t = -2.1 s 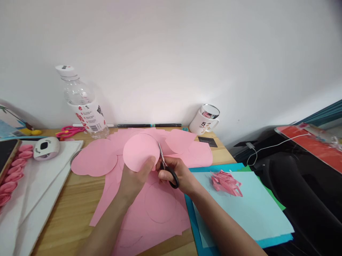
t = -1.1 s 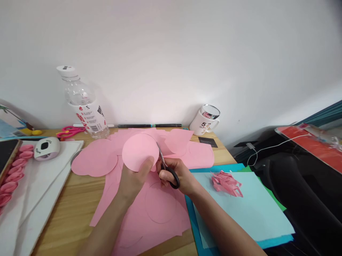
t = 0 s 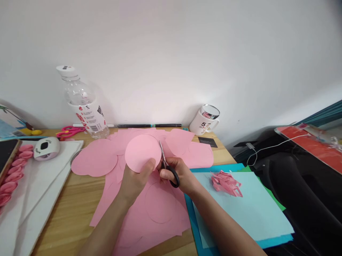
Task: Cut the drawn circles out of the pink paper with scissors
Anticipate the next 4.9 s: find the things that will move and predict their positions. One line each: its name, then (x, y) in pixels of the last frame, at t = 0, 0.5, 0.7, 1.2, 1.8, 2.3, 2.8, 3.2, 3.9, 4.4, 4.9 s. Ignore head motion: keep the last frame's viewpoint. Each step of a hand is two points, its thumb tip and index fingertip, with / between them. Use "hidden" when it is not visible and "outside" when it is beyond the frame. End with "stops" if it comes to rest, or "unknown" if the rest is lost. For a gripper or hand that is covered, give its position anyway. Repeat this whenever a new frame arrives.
left hand: (154, 160)/(154, 157) (152, 158)/(152, 157) (149, 156)/(150, 151) (155, 158)/(153, 154) (156, 158)/(152, 152) (155, 159)/(154, 157) (154, 157)/(151, 165) (152, 156)/(151, 156) (156, 159)/(152, 152) (156, 159)/(152, 152) (154, 157)/(152, 155)

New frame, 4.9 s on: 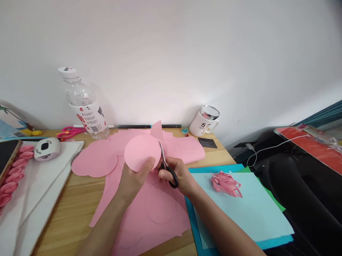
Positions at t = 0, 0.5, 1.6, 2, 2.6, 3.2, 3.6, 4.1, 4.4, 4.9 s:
pink paper circle: (142, 153) (141, 150) (143, 155) (142, 154) (142, 152) (141, 150) (138, 152) (139, 152) (141, 152) (104, 146)
pink paper sheet with drawn circles: (177, 147) (176, 147) (176, 147) (176, 147) (176, 147) (176, 147) (175, 148) (176, 148) (176, 147) (169, 147)
left hand: (154, 157)/(152, 156) (151, 156)/(151, 156) (157, 159)/(154, 156) (156, 158)/(154, 152) (154, 158)/(153, 157) (151, 156)/(151, 166) (150, 155)/(145, 147) (152, 156)/(146, 147) (154, 156)/(150, 152) (121, 143)/(131, 148)
right hand: (155, 174)/(159, 173) (155, 174)/(158, 175) (156, 178)/(163, 172) (157, 178)/(159, 171) (155, 176)/(157, 171) (155, 175)/(158, 175) (152, 178)/(156, 176) (154, 176)/(157, 174) (156, 175)/(157, 171) (158, 169)/(157, 166)

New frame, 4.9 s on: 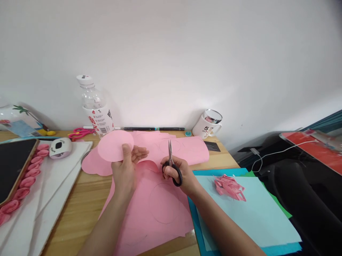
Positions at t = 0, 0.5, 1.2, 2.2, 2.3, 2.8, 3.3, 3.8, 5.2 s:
black-handled scissors: (171, 164) (176, 159) (171, 164) (186, 160) (182, 159) (168, 169) (164, 174) (166, 170) (171, 164)
pink paper circle: (115, 146) (105, 156) stops
pink paper sheet with drawn circles: (174, 149) (168, 148) (166, 148) (162, 141) (163, 141) (149, 140) (148, 141) (152, 143) (158, 147)
left hand: (129, 143)/(137, 149) (148, 151)/(149, 165) (131, 153)/(130, 149) (167, 170)/(167, 157) (160, 158)/(163, 151) (141, 145)/(139, 141) (141, 146)/(139, 143) (154, 153)/(149, 150) (163, 158)/(159, 167)
right hand: (163, 169)/(162, 167) (169, 161)/(167, 158) (163, 168)/(161, 167) (176, 157)/(175, 152) (172, 158)/(171, 154) (160, 177)/(159, 174) (156, 184)/(158, 172) (156, 175)/(162, 169) (161, 170)/(163, 172)

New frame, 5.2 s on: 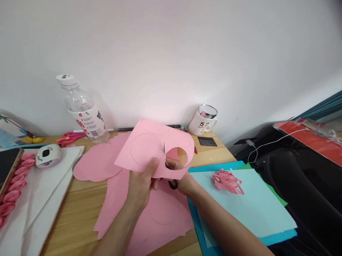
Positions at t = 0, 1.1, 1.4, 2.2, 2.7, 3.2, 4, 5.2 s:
pink paper sheet with drawn circles: (153, 148) (155, 150) (155, 150) (155, 150) (156, 153) stops
left hand: (159, 159)/(155, 168) (160, 161)/(154, 164) (160, 161)/(155, 164) (158, 157)/(154, 155) (162, 160)/(154, 151) (160, 158)/(152, 150) (158, 159)/(152, 154) (156, 159)/(157, 157)
right hand: (157, 172)/(160, 174) (156, 172)/(163, 173) (158, 171)/(160, 172) (157, 172)/(166, 173) (158, 172)/(162, 168) (160, 172)/(166, 169) (166, 173)/(169, 170) (160, 169)/(167, 172)

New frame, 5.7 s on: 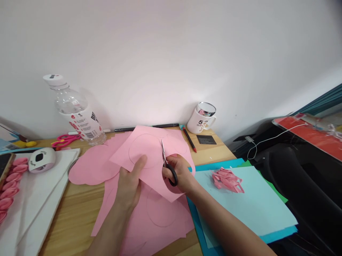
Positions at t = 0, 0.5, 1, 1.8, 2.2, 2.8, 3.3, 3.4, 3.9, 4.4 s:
black-handled scissors: (167, 165) (166, 165) (165, 166) (165, 166) (166, 166) (167, 166) (170, 167) (171, 167) (157, 182) (171, 180)
pink paper sheet with drawn circles: (154, 156) (153, 155) (152, 155) (154, 151) (153, 151) (153, 152) (157, 153) (158, 152) (145, 144) (134, 145)
left hand: (149, 157)/(146, 150) (144, 155)/(140, 152) (143, 154)/(140, 154) (143, 154)/(141, 152) (144, 155)/(141, 151) (146, 156)/(141, 151) (152, 164)/(151, 161) (162, 177)/(157, 170) (132, 152)/(136, 162) (135, 154)/(132, 156)
right hand: (163, 172)/(169, 173) (162, 173)/(166, 175) (156, 174)/(163, 174) (157, 173)/(162, 174) (155, 173)/(161, 173) (156, 172)/(159, 171) (164, 170)/(167, 169) (167, 171)/(171, 169) (149, 193)/(152, 191) (182, 189)/(162, 188)

